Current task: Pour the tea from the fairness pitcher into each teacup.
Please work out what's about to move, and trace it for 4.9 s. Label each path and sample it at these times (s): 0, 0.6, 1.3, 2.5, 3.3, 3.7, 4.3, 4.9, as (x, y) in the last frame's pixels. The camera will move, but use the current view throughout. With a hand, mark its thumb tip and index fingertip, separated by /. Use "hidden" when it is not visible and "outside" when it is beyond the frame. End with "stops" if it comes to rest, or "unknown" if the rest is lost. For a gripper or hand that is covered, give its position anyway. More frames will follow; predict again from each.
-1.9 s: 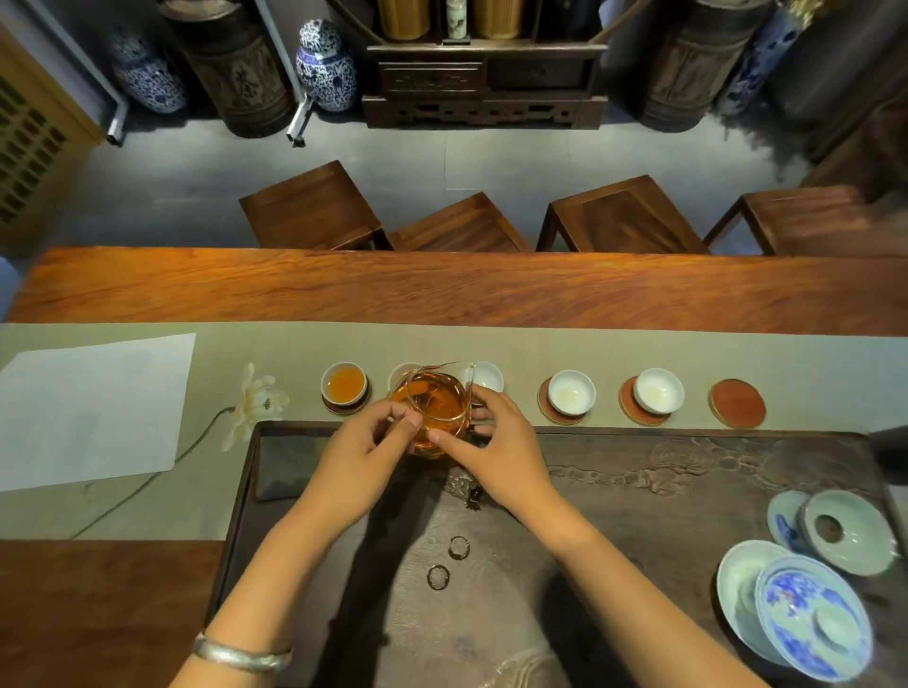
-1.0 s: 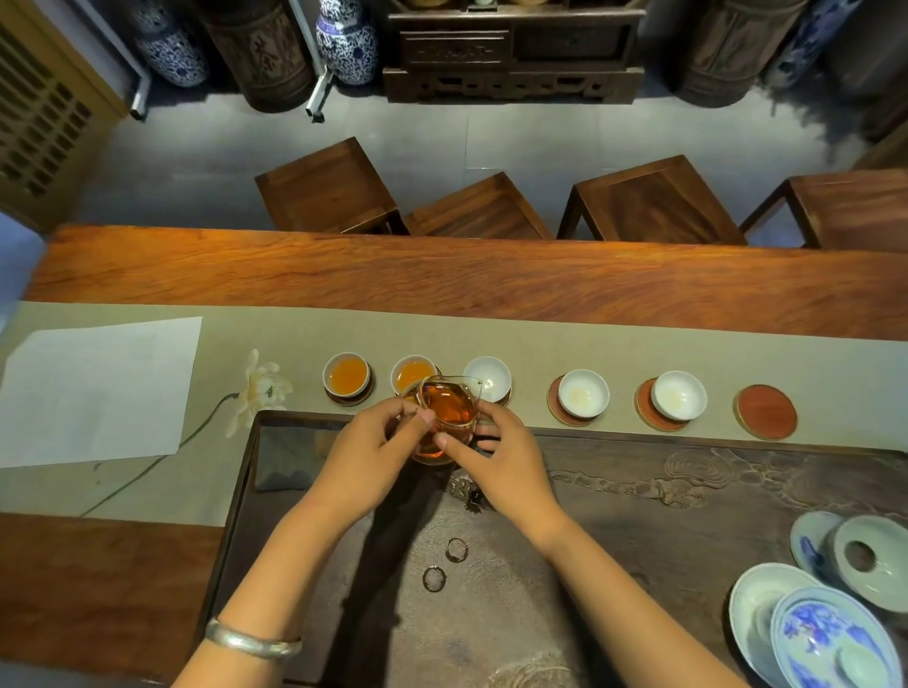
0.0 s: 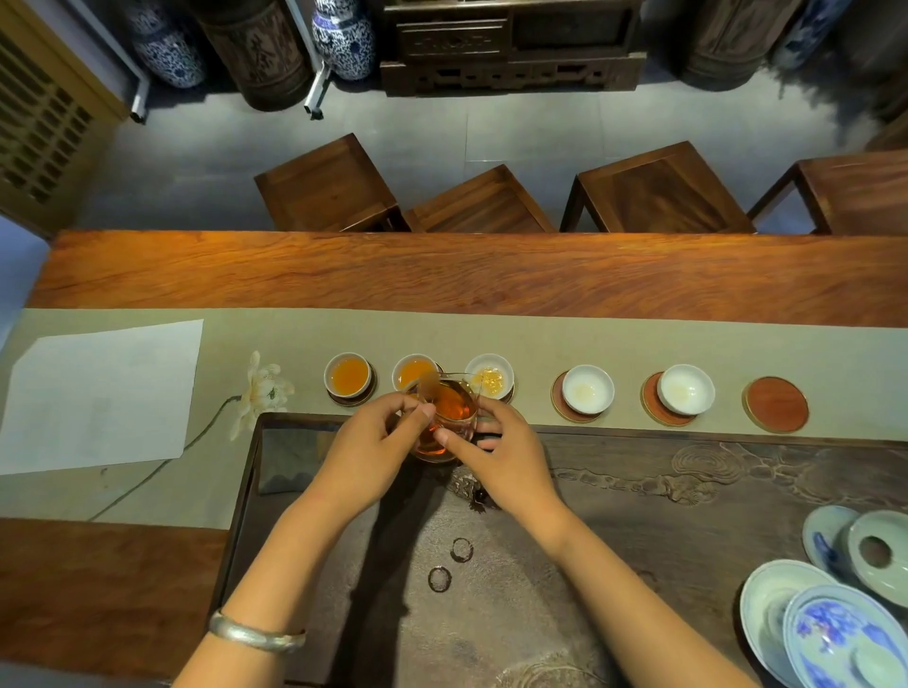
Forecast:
glass fairness pitcher: (445, 414) (446, 412) (445, 411) (447, 410) (442, 417) (457, 422) (569, 434) (559, 425)
left hand: (432, 403)/(438, 426) (431, 399)/(437, 424) (434, 397)/(438, 423) (438, 394)/(443, 417) (430, 423)/(437, 445) (446, 436)/(456, 455) (565, 443)/(573, 465) (546, 433)/(554, 457)
right hand: (437, 432)/(458, 391) (437, 429)/(459, 392) (439, 426)/(459, 391) (436, 427)/(458, 390) (436, 443)/(458, 396) (453, 451)/(482, 393) (564, 460)/(597, 410) (564, 447)/(586, 397)

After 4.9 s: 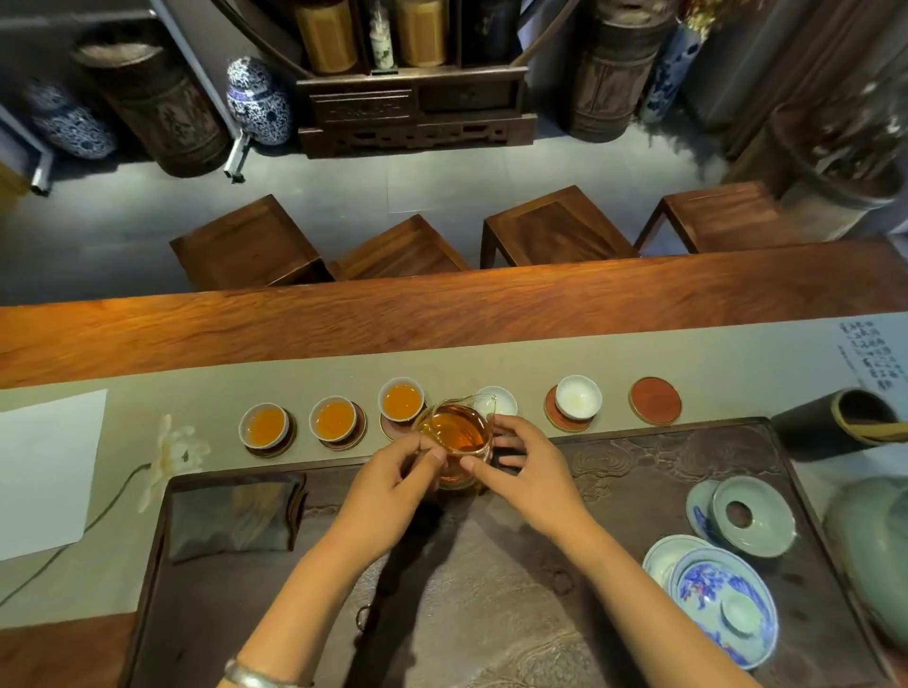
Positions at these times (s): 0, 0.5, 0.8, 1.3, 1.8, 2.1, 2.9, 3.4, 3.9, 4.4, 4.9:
left hand: (441, 450)/(450, 471) (438, 436)/(448, 452) (441, 432)/(450, 448) (447, 424)/(451, 443) (454, 423)/(455, 439) (454, 421)/(454, 437) stops
right hand: (464, 461)/(484, 414) (455, 457)/(477, 419) (456, 455)/(477, 420) (458, 450)/(473, 419) (462, 450)/(471, 425) (461, 449)/(470, 424) stops

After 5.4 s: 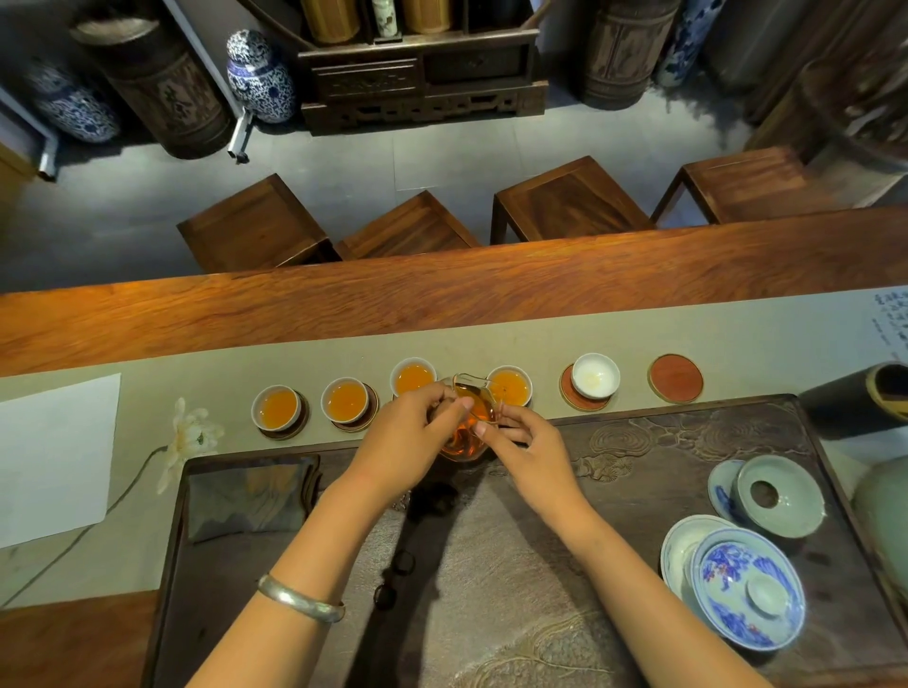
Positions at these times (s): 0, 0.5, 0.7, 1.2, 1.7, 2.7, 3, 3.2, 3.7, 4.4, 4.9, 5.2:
glass fairness pitcher: (465, 416) (471, 415) (484, 411) (529, 399) (556, 389) stops
left hand: (470, 397)/(468, 415) (461, 409)/(467, 429) (471, 410)/(477, 428) (520, 398)/(524, 416) (556, 371)/(553, 393) (580, 364)/(572, 385) stops
right hand: (475, 424)/(484, 401) (478, 429)/(499, 396) (491, 427)/(514, 390) (533, 419)/(556, 382) (558, 400)/(574, 376) (573, 393)/(579, 377) (573, 395)/(584, 379) (573, 394)/(584, 381) (577, 393)/(581, 378) (568, 394)/(577, 382) stops

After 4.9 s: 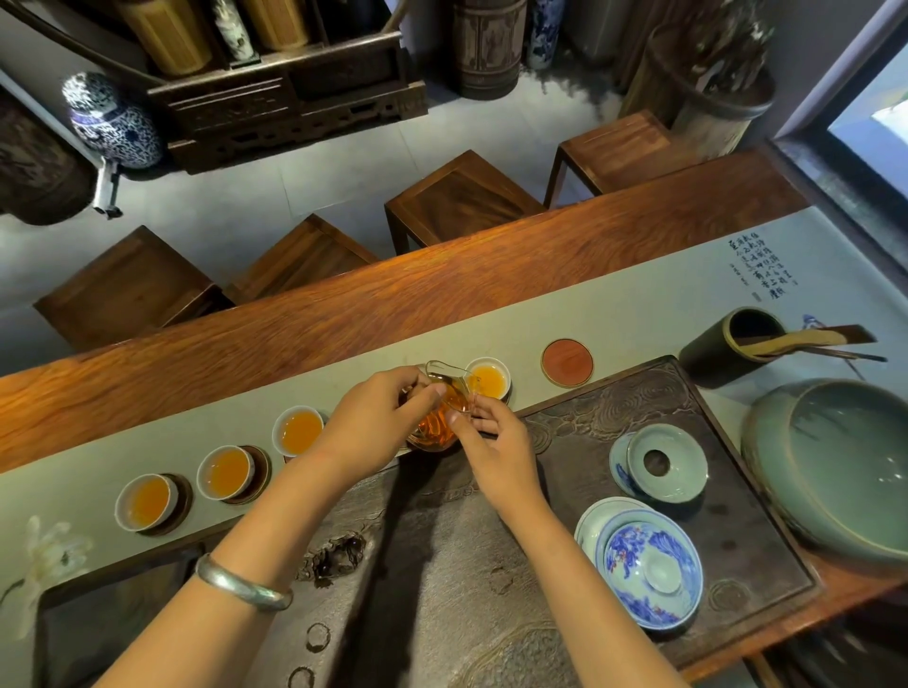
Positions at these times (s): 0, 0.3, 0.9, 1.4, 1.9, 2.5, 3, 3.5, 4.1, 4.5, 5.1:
glass fairness pitcher: (438, 407) (439, 407) (441, 408) (441, 408) (440, 409) (443, 401) (434, 403) (341, 491) outside outside outside
left hand: (446, 381)/(436, 408) (446, 382)/(436, 409) (448, 383)/(441, 409) (447, 381)/(435, 409) (448, 381)/(438, 408) (430, 398)/(434, 414) (408, 424)/(414, 442) (284, 560)/(294, 584) outside outside outside
right hand: (450, 414)/(464, 392) (450, 414)/(467, 392) (454, 413)/(465, 391) (451, 412)/(464, 391) (451, 414)/(465, 393) (450, 417)/(475, 380) (432, 437)/(466, 377) (328, 549)/(361, 459) outside/(87, 656) outside outside

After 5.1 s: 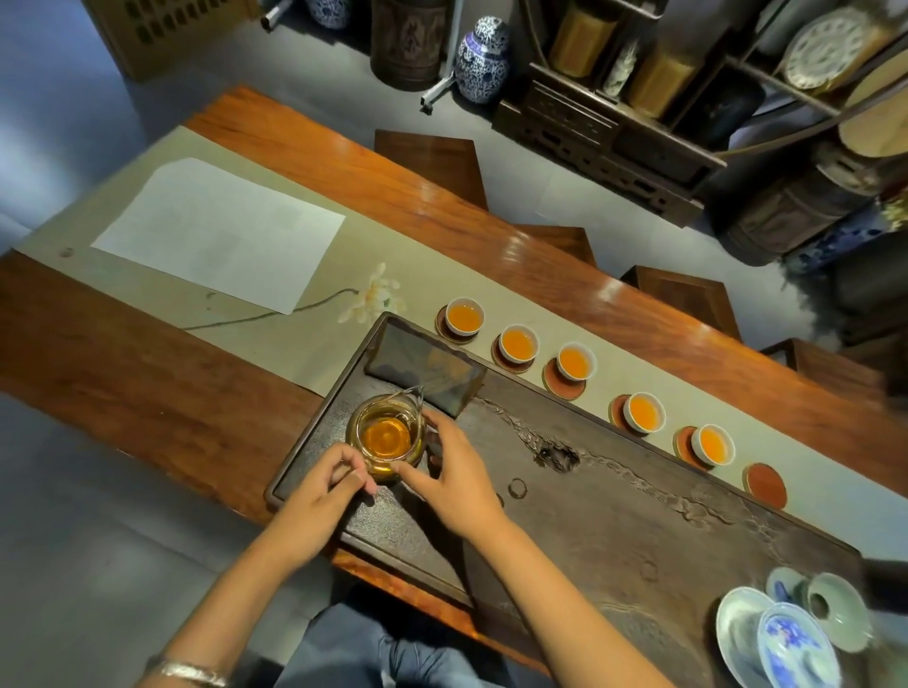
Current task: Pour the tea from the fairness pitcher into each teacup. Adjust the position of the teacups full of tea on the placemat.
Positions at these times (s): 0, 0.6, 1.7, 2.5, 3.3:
glass fairness pitcher: (387, 434) (388, 428) (400, 447) stops
left hand: (364, 473)/(367, 480) (366, 462)/(368, 469) (563, 362)/(568, 330) (570, 374)/(571, 351) (567, 377)/(570, 346)
right hand: (391, 463)/(416, 407) (391, 455)/(418, 399) (589, 377)/(618, 356) (575, 380)/(591, 360) (572, 387)/(592, 363)

